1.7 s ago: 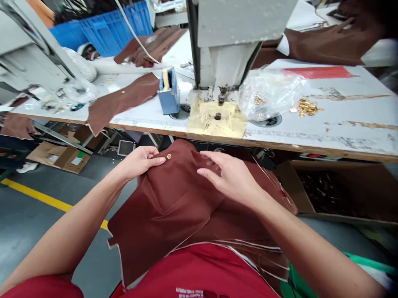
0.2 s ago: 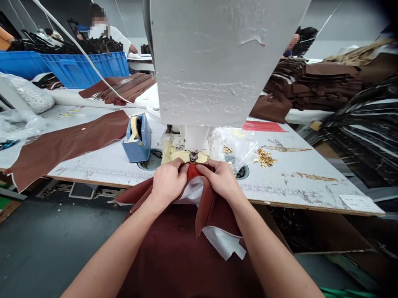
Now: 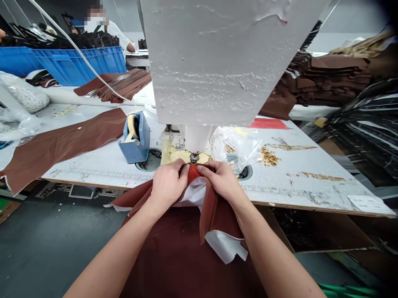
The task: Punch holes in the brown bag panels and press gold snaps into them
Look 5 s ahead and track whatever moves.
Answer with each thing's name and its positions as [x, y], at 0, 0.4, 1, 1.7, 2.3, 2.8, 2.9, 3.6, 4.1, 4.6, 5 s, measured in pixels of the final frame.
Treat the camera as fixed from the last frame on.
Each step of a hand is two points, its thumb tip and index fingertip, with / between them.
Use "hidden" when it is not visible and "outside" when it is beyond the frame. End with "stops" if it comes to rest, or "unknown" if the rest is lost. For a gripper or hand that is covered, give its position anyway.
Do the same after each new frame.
brown bag panel: [193, 199] [193, 199] [162, 242] [163, 237] [161, 242] [149, 275] [150, 276] [72, 194] [28, 148] [30, 158] [30, 158]
gold snap: hidden hidden [141, 229] [145, 234] [144, 238] hidden hidden hidden hidden hidden hidden
small piece of yellow tape: hidden hidden hidden [155, 131] [157, 139] [163, 212] [164, 213] hidden hidden hidden hidden
left hand: [187, 166]/[186, 169] [187, 166]/[186, 168] [142, 228]/[141, 234] [142, 235]/[142, 232] [141, 234]/[141, 237] [129, 248]/[140, 259] [131, 248]/[141, 261] unknown
right hand: [198, 167]/[196, 171] [199, 166]/[195, 168] [133, 149]/[135, 151] [132, 137]/[134, 138] [129, 145]/[134, 150] [136, 251]/[139, 261] [138, 250]/[141, 261] [205, 173]/[202, 173] [228, 148]/[228, 150] [195, 161]/[194, 156] [198, 170]/[199, 160]

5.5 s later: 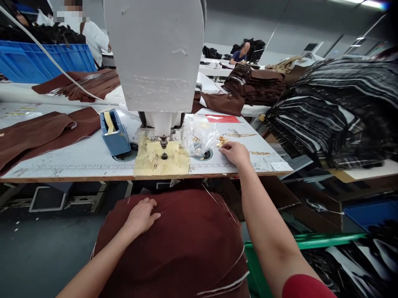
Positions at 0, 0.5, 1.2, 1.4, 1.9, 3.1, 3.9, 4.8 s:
brown bag panel: [174, 240] [172, 246] [158, 257] [158, 262] [167, 220] outside outside [134, 270]
gold snap: hidden hidden hidden hidden hidden [164, 251] [163, 250] [110, 215]
left hand: [158, 213]/[157, 208] [163, 208]/[157, 217] [166, 216]/[164, 227] [168, 226]/[165, 228] [167, 252]/[173, 244] [167, 263]/[171, 221] [164, 259]/[168, 226] [116, 222]/[113, 222]
right hand: [222, 149]/[223, 148] [210, 163]/[208, 160] [168, 222]/[167, 223] [168, 223]/[167, 212] [186, 247]/[180, 247] [170, 258]/[159, 230] [167, 256]/[155, 231] [114, 261]/[128, 204]

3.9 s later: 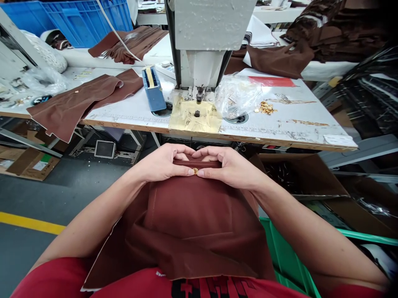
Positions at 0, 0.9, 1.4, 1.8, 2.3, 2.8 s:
brown bag panel: [190, 215] [169, 185] [177, 183] [195, 148] [200, 124] [198, 120]
gold snap: [195, 171] [156, 147] hidden hidden hidden [199, 107]
left hand: [197, 174]/[200, 160] [160, 152]/[157, 154] [173, 163]/[172, 155] [192, 127]/[190, 132] [196, 107]/[194, 112] [194, 108]/[193, 110]
right hand: [199, 174]/[190, 158] [160, 173]/[168, 143] [187, 161]/[185, 150] [199, 126]/[197, 129] [205, 108]/[203, 114] [205, 110]/[202, 114]

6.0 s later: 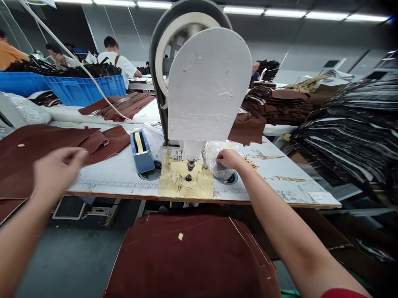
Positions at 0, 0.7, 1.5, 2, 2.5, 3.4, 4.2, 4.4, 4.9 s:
brown bag panel with yellow sticker: [190, 257] [190, 257] [202, 291] [91, 195] [46, 157] stops
gold snap: hidden hidden hidden hidden hidden [211, 246] [205, 253] [203, 255] hidden
left hand: [105, 162]/[106, 164] [146, 183]/[145, 184] [184, 241]/[176, 235] unknown
right hand: [220, 161]/[219, 162] [194, 173]/[197, 167] [252, 172]/[254, 171] unknown

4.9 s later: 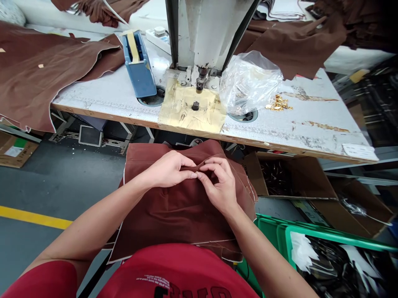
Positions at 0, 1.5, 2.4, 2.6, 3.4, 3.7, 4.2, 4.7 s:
brown bag panel: [180, 200] hidden hidden outside [154, 209] [167, 180] [190, 108] [193, 106]
gold snap: hidden [186, 197] [181, 185] [180, 182] hidden hidden hidden hidden
left hand: [199, 175]/[192, 179] [186, 202]/[194, 176] [176, 190]/[185, 169] [173, 189]/[175, 178] [155, 168]/[155, 172] [162, 144]/[164, 144] [191, 96]/[189, 104] [193, 98]/[193, 106]
right hand: [201, 172]/[202, 168] [190, 208]/[184, 184] [190, 192]/[181, 174] [187, 185]/[179, 171] [165, 162]/[166, 148] [183, 140]/[181, 140] [205, 98]/[201, 102] [204, 98]/[201, 105]

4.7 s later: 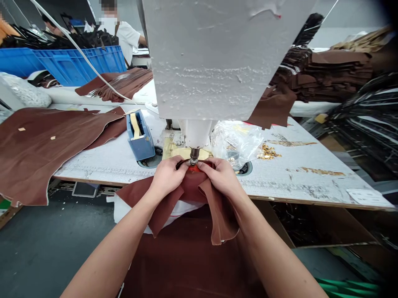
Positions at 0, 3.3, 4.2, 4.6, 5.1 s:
brown bag panel: [190, 192] [65, 143] stops
brown bag panel: [187, 261] [187, 261] [187, 261] [212, 275] outside
left hand: [188, 161]/[188, 166] [79, 154]/[86, 152] [191, 225]/[194, 221] [198, 223]/[196, 218] [206, 235]/[207, 233]
right hand: [198, 161]/[196, 165] [234, 145]/[235, 147] [215, 167]/[211, 158] [263, 159]/[263, 157] [219, 231]/[217, 226]

